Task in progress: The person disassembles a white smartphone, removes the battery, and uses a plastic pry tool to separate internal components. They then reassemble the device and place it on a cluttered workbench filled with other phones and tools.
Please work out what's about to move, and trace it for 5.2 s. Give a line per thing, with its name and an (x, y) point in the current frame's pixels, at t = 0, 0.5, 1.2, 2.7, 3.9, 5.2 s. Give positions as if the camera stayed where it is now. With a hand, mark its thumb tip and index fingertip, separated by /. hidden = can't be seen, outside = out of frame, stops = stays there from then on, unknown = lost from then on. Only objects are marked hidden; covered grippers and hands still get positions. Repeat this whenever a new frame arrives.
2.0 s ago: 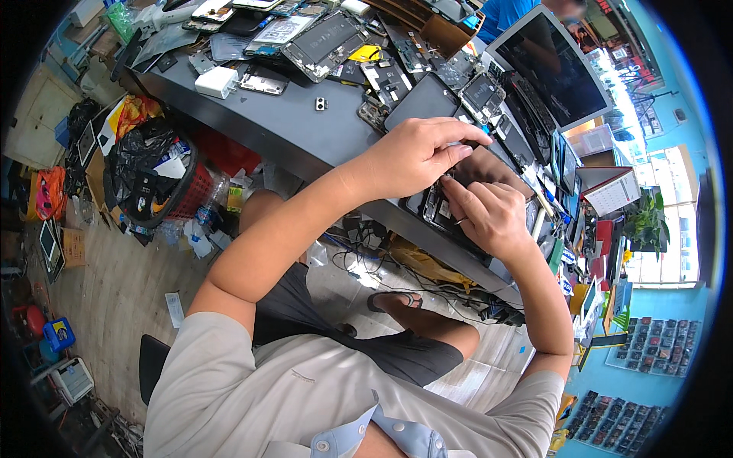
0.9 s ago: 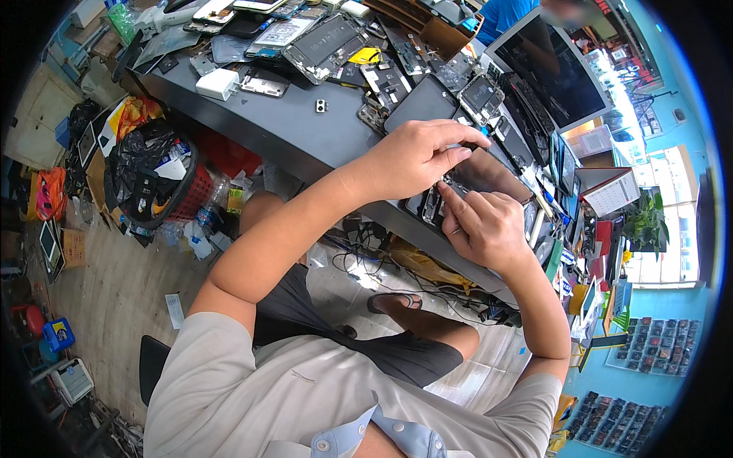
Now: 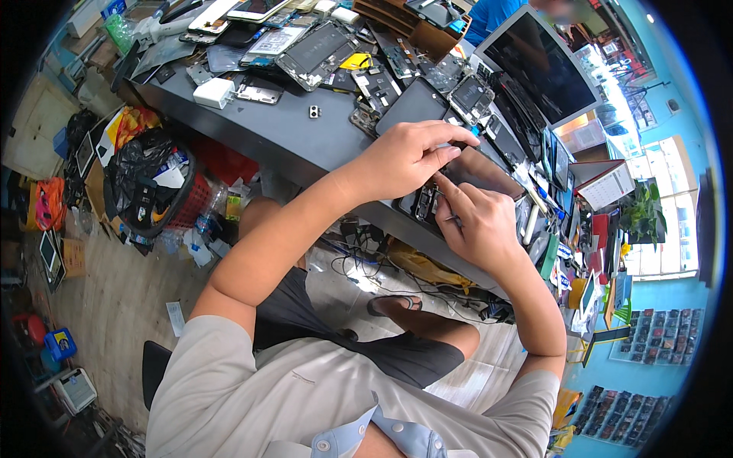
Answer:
metal tweezers: (451, 219) (447, 218) (456, 235) hidden (435, 233) (407, 220)
left hand: (456, 155)/(474, 140) (455, 155)/(472, 141) (452, 156)/(469, 140) (437, 157)/(462, 137) (418, 166)/(460, 138) (419, 174)/(456, 131)
right hand: (445, 204)/(437, 177) (439, 207)/(433, 176) (449, 221)/(443, 191) (485, 250)/(491, 236) (420, 213)/(438, 200) (393, 218)/(409, 199)

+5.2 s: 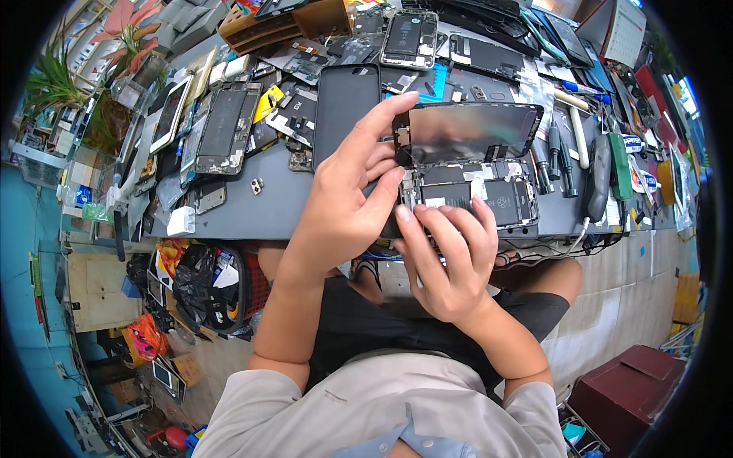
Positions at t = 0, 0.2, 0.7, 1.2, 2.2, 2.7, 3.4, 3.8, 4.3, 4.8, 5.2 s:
metal tweezers: (413, 235) (405, 223) (419, 240) (414, 222) (413, 215) (414, 208) (410, 213) (406, 216) (407, 216) (418, 211) (416, 207)
left hand: (398, 174)/(402, 96) (397, 173)/(399, 97) (391, 176)/(377, 100) (398, 174)/(397, 100) (398, 173)/(410, 107) (398, 173)/(412, 105) (397, 172)/(412, 106) (398, 172)/(411, 102) (405, 179)/(406, 101) stops
right hand: (399, 240)/(402, 212) (392, 262)/(395, 233) (404, 275)/(415, 252) (402, 255)/(416, 228) (395, 245)/(406, 220) (398, 240)/(411, 212) (395, 249)/(405, 223) (402, 262)/(401, 231) (392, 255)/(400, 231) (405, 251)/(417, 223) (404, 247)/(415, 219)

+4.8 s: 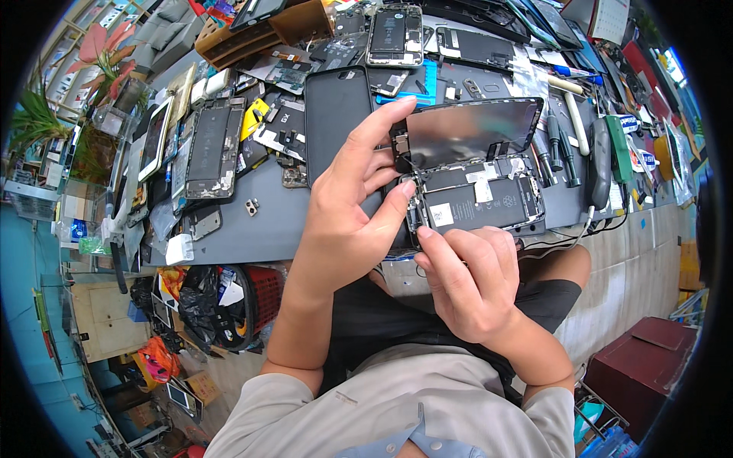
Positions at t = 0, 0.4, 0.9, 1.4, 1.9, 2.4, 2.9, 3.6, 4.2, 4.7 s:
metal tweezers: (421, 218) (419, 214) (442, 235) (479, 230) (445, 237) (444, 234) (440, 233) hidden hidden hidden
left hand: (408, 188)/(398, 103) (400, 195)/(397, 102) (411, 204)/(395, 101) (410, 197)/(390, 100) (410, 196)/(394, 99) (407, 198)/(395, 98) (405, 199)/(391, 101) (409, 202)/(395, 105) (404, 195)/(394, 100) (406, 195)/(402, 99)
right hand: (412, 259)/(422, 232) (410, 255)/(420, 228) (428, 270)/(444, 238) (445, 264)/(459, 225) (441, 224)/(433, 187) (440, 224)/(429, 187) (442, 228)/(423, 189) (447, 234)/(430, 193) (445, 227)/(423, 192) (454, 222)/(433, 183)

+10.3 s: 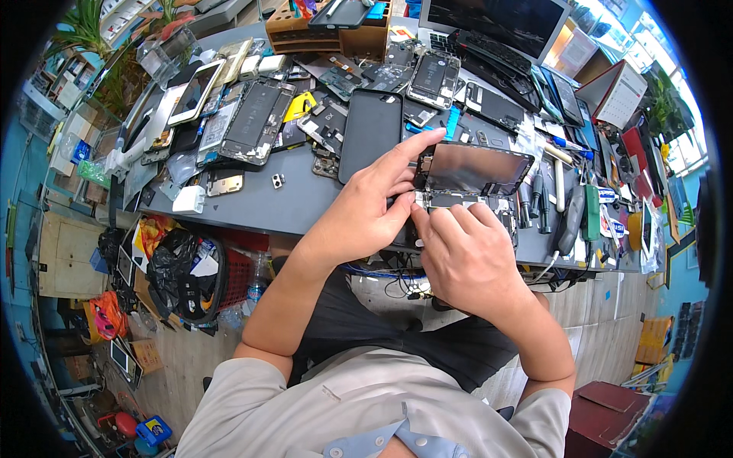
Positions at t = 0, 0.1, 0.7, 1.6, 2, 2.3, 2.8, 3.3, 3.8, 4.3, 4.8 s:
black smartphone with loose display: (471, 177) (470, 178) (471, 177) (473, 180) (472, 180) (474, 180) (468, 184) (467, 185) (471, 213) (463, 223) (462, 223)
left hand: (409, 196)/(433, 131) (410, 196)/(435, 131) (413, 194)/(435, 130) (414, 189)/(438, 140) (407, 187)/(434, 143) (408, 189)/(434, 146) (410, 186)/(426, 141) (401, 178)/(400, 139) (421, 225)/(428, 168) (419, 255)/(449, 172) (431, 254)/(454, 156)
right hand: (431, 246)/(416, 204) (432, 247)/(415, 203) (436, 248)/(418, 202) (447, 251)/(431, 205) (439, 248)/(420, 200) (430, 244)/(424, 203) (478, 330)/(473, 303) (485, 335)/(486, 324) (486, 329)/(489, 320) (489, 324)/(492, 318) (494, 320)/(495, 314)

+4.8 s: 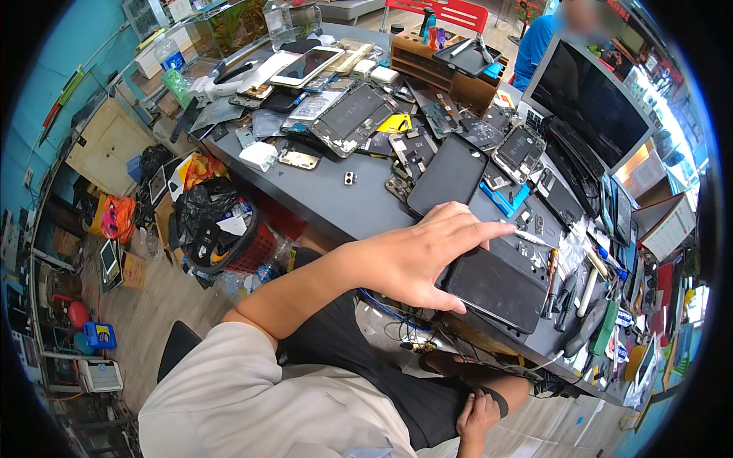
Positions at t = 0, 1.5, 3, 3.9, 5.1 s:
left hand: (454, 306)/(513, 226) (446, 310)/(503, 223) (445, 302)/(500, 217) (445, 307)/(503, 222) (446, 304)/(506, 227)
right hand: (471, 397)/(475, 392) (467, 395)/(473, 392) (546, 265)/(555, 242) (475, 318)/(539, 267) (463, 318)/(537, 257)

